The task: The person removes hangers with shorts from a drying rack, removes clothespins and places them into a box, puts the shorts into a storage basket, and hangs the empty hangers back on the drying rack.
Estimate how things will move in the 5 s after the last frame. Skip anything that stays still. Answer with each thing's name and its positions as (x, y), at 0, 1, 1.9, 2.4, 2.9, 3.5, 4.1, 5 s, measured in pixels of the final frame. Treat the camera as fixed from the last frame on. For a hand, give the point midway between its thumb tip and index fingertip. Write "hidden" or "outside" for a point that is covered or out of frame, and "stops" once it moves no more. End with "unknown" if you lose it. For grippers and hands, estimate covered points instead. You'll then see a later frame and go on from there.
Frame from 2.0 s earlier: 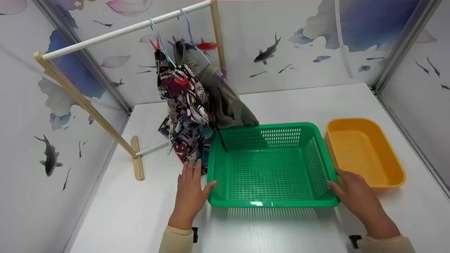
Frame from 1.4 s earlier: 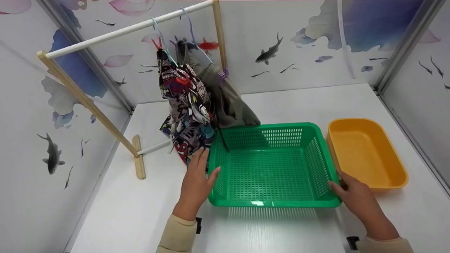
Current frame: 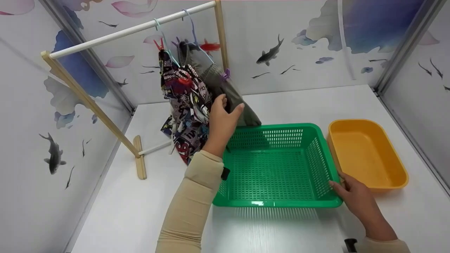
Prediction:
khaki shorts: (221, 88) (221, 79) (220, 78) (220, 79) (220, 79) (222, 78) (222, 78) (221, 73)
blue plastic hanger: (196, 44) (196, 43) (196, 43) (196, 43) (197, 43) (198, 41) (198, 38) (199, 31)
purple clothespin: (177, 42) (177, 42) (179, 41) (183, 39) (186, 39) (186, 37) (184, 31) (184, 21)
left hand: (236, 100) (235, 87) (232, 90) (234, 92) (234, 91) (235, 90) stops

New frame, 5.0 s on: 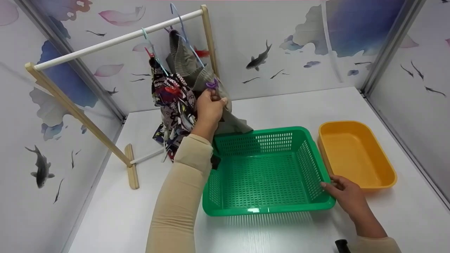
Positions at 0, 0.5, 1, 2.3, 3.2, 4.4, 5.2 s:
khaki shorts: (207, 82) (207, 79) (208, 89) (203, 112) (199, 121) (210, 118) (222, 104)
blue plastic hanger: (186, 39) (188, 36) (182, 37) (176, 62) (169, 76) (183, 79) (163, 78)
purple clothespin: (170, 30) (174, 23) hidden (180, 30) (185, 36) (236, 29) (258, 18)
purple clothespin: (212, 84) (212, 84) (205, 91) (184, 122) (168, 145) (152, 148) (131, 145)
left hand: (227, 99) (228, 99) (223, 107) (202, 140) (186, 162) (162, 165) (143, 158)

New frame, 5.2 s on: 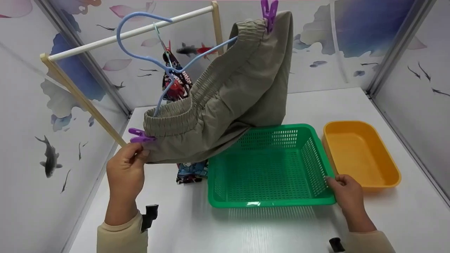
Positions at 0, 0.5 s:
blue plastic hanger: (174, 72) (157, 63)
purple clothespin: (141, 136) (127, 132)
left hand: (152, 149) (140, 146)

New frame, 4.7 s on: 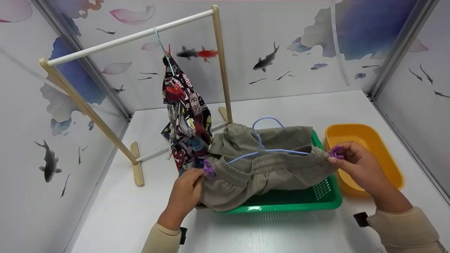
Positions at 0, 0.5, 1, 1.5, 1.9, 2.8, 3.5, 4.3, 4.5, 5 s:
blue plastic hanger: (261, 149) (258, 151) (257, 152) (257, 155) (257, 155) (256, 160) (256, 162) stops
purple clothespin: (335, 153) (334, 156) (331, 160) (331, 163) (330, 162) (343, 152) (355, 143) (345, 141) (342, 141) hidden
purple clothespin: (209, 169) (206, 169) (204, 169) (204, 170) (203, 171) (203, 175) stops
left hand: (209, 175) (207, 177) (204, 176) (204, 177) (204, 177) (203, 180) stops
right hand: (333, 155) (331, 158) (330, 161) (331, 165) (331, 164) (344, 155) (350, 145) (341, 146) (341, 147) (343, 150)

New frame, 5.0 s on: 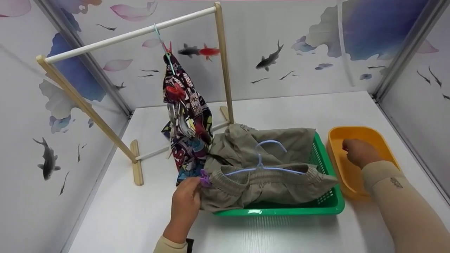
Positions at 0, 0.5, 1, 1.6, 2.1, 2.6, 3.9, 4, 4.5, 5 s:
blue plastic hanger: (260, 166) (260, 166) (260, 167) (259, 166) (260, 164) (261, 163) (267, 157) (268, 157) (270, 159) (271, 160)
left hand: (204, 183) (204, 183) (203, 184) (204, 185) (204, 184) (206, 185) (212, 182) stops
right hand: (346, 153) (338, 165) (336, 166) (342, 159) (350, 140) (326, 161) (233, 181) (228, 179) (216, 176) (215, 179)

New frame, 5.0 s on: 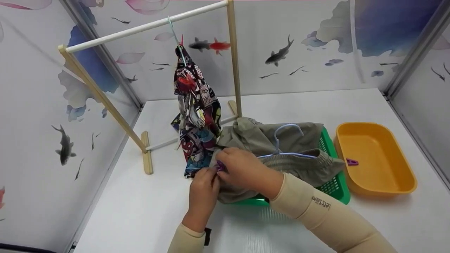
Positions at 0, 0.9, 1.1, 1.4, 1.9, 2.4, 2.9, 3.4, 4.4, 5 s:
khaki shorts: (274, 160) (275, 160) (274, 160) (273, 160) (273, 160) (273, 160) (273, 157) (267, 149) (267, 161) (268, 162)
purple clothespin: (220, 167) (221, 170) (221, 171) (220, 170) (220, 169) (220, 168) (228, 162) (252, 172) (305, 166) (338, 142)
right hand: (223, 167) (227, 173) (227, 173) (227, 173) (225, 173) (224, 168) (230, 164) (251, 172) (305, 168) (339, 145)

